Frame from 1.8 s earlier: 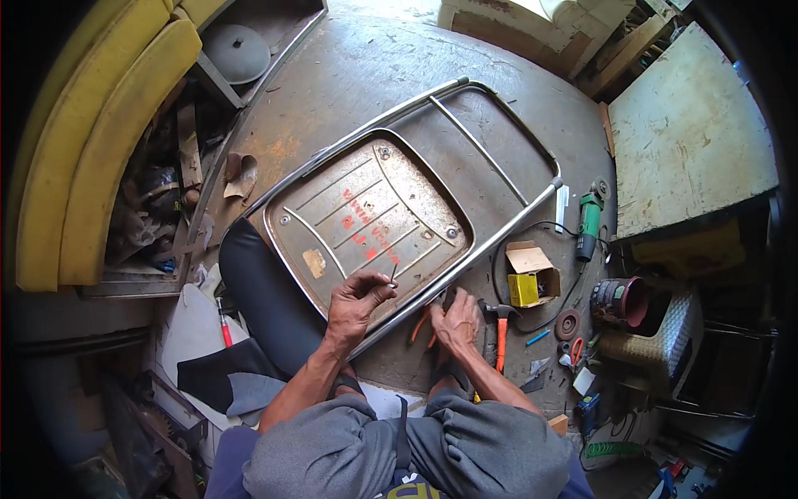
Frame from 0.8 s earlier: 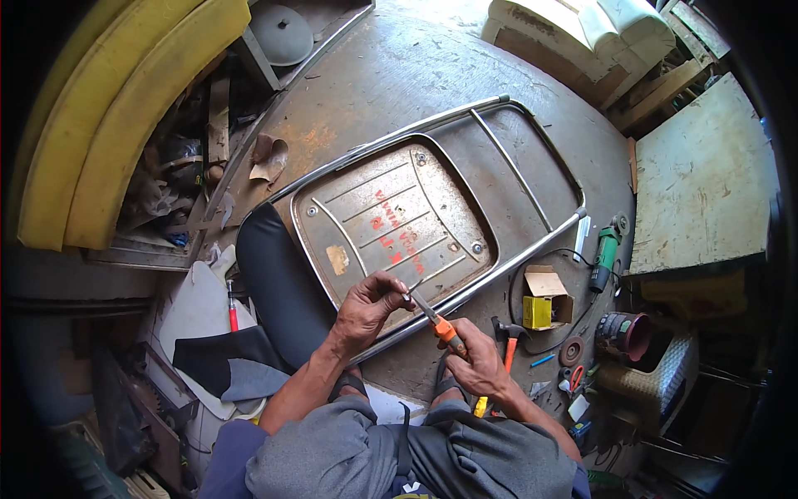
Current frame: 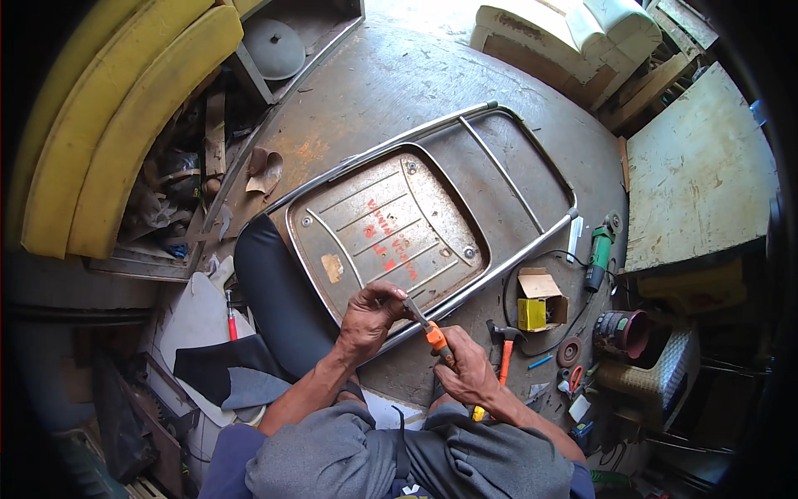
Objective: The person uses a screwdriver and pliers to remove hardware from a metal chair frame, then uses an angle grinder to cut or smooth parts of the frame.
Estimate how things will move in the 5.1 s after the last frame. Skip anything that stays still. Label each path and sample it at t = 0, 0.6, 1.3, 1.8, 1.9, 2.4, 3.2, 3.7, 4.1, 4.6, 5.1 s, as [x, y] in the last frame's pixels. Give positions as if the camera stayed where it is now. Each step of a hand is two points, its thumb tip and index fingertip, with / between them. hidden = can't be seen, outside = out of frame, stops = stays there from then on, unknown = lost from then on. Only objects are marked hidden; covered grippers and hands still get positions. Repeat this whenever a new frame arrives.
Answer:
orange-handled pliers: [434, 336] [452, 294] [403, 279] [467, 304] [468, 313] [457, 312] [420, 283] [425, 284] [415, 282] stops
green angle grinder: [601, 252] [601, 252] [606, 245] [536, 262] [528, 260] [526, 269] [538, 291] [490, 281] [474, 273] [463, 269] [464, 268]
small metal screw: [407, 299] [445, 253] [414, 238] hidden hidden hidden [431, 244] [438, 253] [428, 251] hidden hidden
left hand: [397, 304]/[399, 297] [464, 298]/[459, 300] [423, 287]/[401, 287] [495, 331]/[472, 303] [493, 333]/[466, 302] [478, 344]/[460, 299] [416, 261]/[426, 285] [410, 262]/[435, 287] [399, 267]/[426, 285] stops
right hand: [442, 364]/[437, 339] [441, 326]/[470, 293] [597, 252]/[591, 255] [537, 273]/[525, 256] [527, 268]/[513, 255] [553, 267]/[520, 256] [525, 291]/[536, 274] [481, 305]/[514, 260] [473, 298]/[499, 250] [463, 296]/[487, 246] [464, 294]/[485, 243]

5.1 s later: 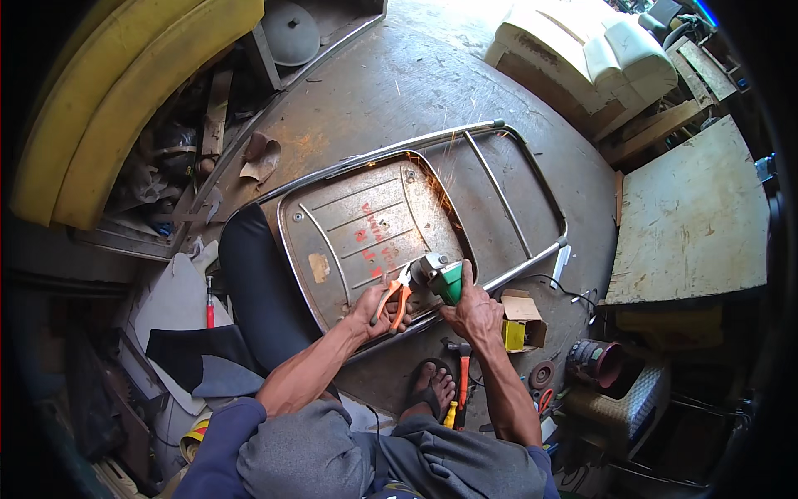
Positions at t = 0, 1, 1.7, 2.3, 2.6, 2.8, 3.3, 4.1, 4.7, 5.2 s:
right hand: [445, 309]/[472, 261] [443, 311]/[470, 265] [443, 312]/[470, 265] [442, 309]/[472, 263] [448, 306]/[476, 259] [453, 310]/[476, 258] [450, 311]/[470, 257] [457, 311]/[474, 257] [461, 302]/[469, 251] unknown

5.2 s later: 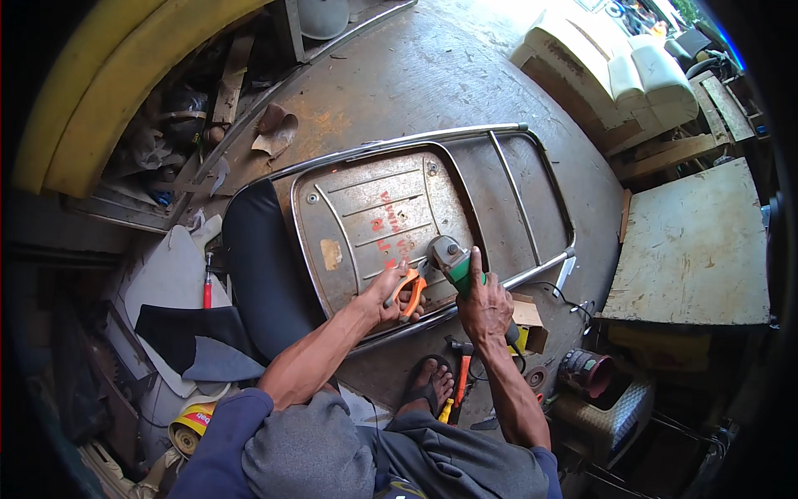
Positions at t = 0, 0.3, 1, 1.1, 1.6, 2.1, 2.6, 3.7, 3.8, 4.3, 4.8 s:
green angle grinder: [460, 271] [458, 270] [481, 315] [481, 315] [475, 311] [472, 309] [473, 312] [531, 337] [534, 341] [549, 344] [560, 345]
left hand: [403, 259]/[419, 284] [401, 260]/[418, 283] [408, 275]/[403, 295] [408, 276]/[404, 295] [409, 276]/[404, 293] [408, 275]/[404, 290] [406, 271]/[405, 291] [476, 401]/[505, 389] [476, 399]/[507, 389] [480, 402]/[511, 394] [505, 406]/[502, 362]

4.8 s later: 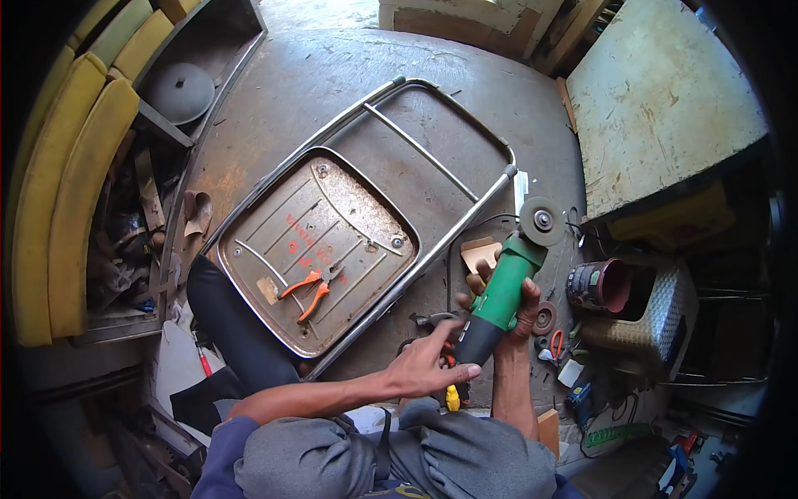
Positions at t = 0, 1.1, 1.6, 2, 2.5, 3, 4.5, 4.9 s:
green angle grinder: [506, 284] [546, 258] stops
yellow-handled screwdriver: [453, 398] [453, 398] [453, 398] [453, 390] [486, 399] [399, 301] [349, 357] [340, 359]
small metal screw: hidden hidden [367, 245] [349, 238] [345, 235] [340, 231] [310, 328] [316, 334]
left hand: [475, 374]/[463, 324] [364, 248]/[372, 240] [369, 248]/[369, 241] [353, 240]/[351, 234] [374, 242]/[369, 232] [333, 229]/[337, 231] [315, 340]/[318, 329] [328, 349]/[332, 333]
right hand: [525, 283]/[497, 261] [543, 261]/[544, 262] [500, 342]/[503, 340] [451, 398]/[459, 393] [481, 405]/[487, 393] [404, 314]/[404, 291] [376, 373]/[366, 348] [367, 374]/[367, 352]

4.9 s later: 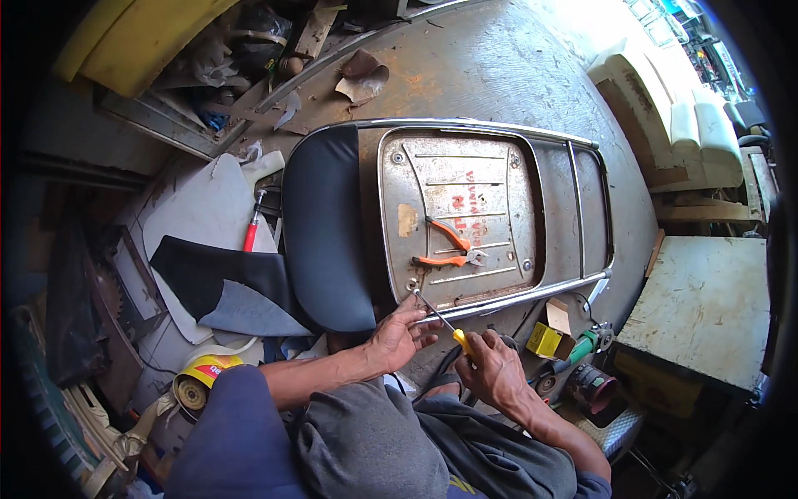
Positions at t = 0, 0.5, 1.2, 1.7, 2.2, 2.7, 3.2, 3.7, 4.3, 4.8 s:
yellow-handled screwdriver: [460, 338] [455, 326] [441, 308] [417, 303] [429, 304] [422, 306] [439, 304] [440, 315] [400, 322] [446, 319]
small metal screw: [415, 289] [414, 288] [404, 283] [400, 283] [400, 284] [401, 282] [403, 279] [407, 276] hidden hidden
left hand: [425, 313]/[428, 298] [425, 312]/[416, 291] [408, 279]/[390, 284] [415, 269]/[397, 282] [415, 270]/[398, 283] [411, 266]/[396, 280] [413, 269]/[396, 282] [409, 270]/[401, 283] [410, 280]/[403, 290] [405, 268]/[409, 268]
right hand: [463, 361]/[471, 341] [467, 348]/[471, 328] [459, 326]/[465, 315] [439, 326]/[450, 319] [442, 310]/[451, 310] [436, 332]/[442, 317] [450, 312]/[459, 304] [451, 344]/[448, 315] [405, 327]/[407, 322] [437, 322]/[447, 317]

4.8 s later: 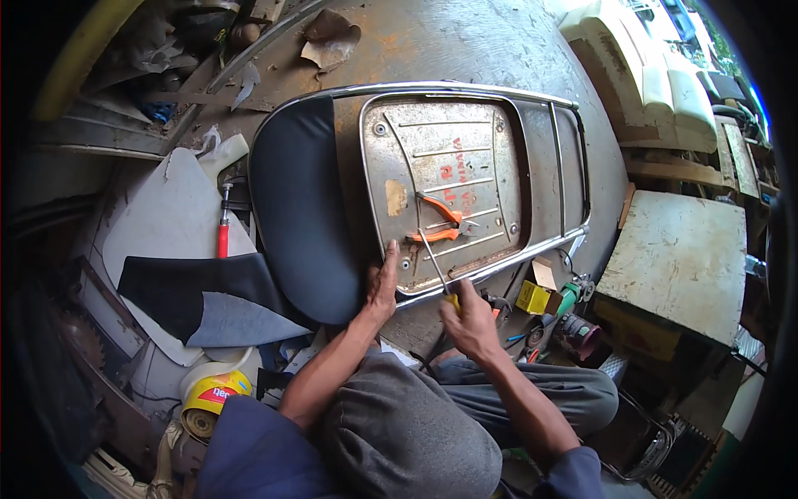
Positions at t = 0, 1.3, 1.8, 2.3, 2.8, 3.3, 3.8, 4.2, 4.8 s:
yellow-handled screwdriver: [453, 299] [457, 288] [459, 310] [447, 306] [443, 299] [437, 295] stops
left hand: [394, 244]/[395, 242] [400, 272]/[392, 271] [406, 271]/[393, 266] [405, 272]/[390, 270] [405, 276]/[393, 273] [403, 273]/[393, 265] [406, 276]/[397, 271] [403, 273]/[394, 265] [405, 275]/[397, 271]
right hand: [439, 300]/[447, 292] [454, 304]/[459, 268] [467, 329]/[465, 304] [460, 323]/[454, 299] [444, 309]/[447, 292] [446, 322]/[438, 294] [445, 300]/[446, 284] [448, 331]/[436, 292] [454, 320]/[451, 286]

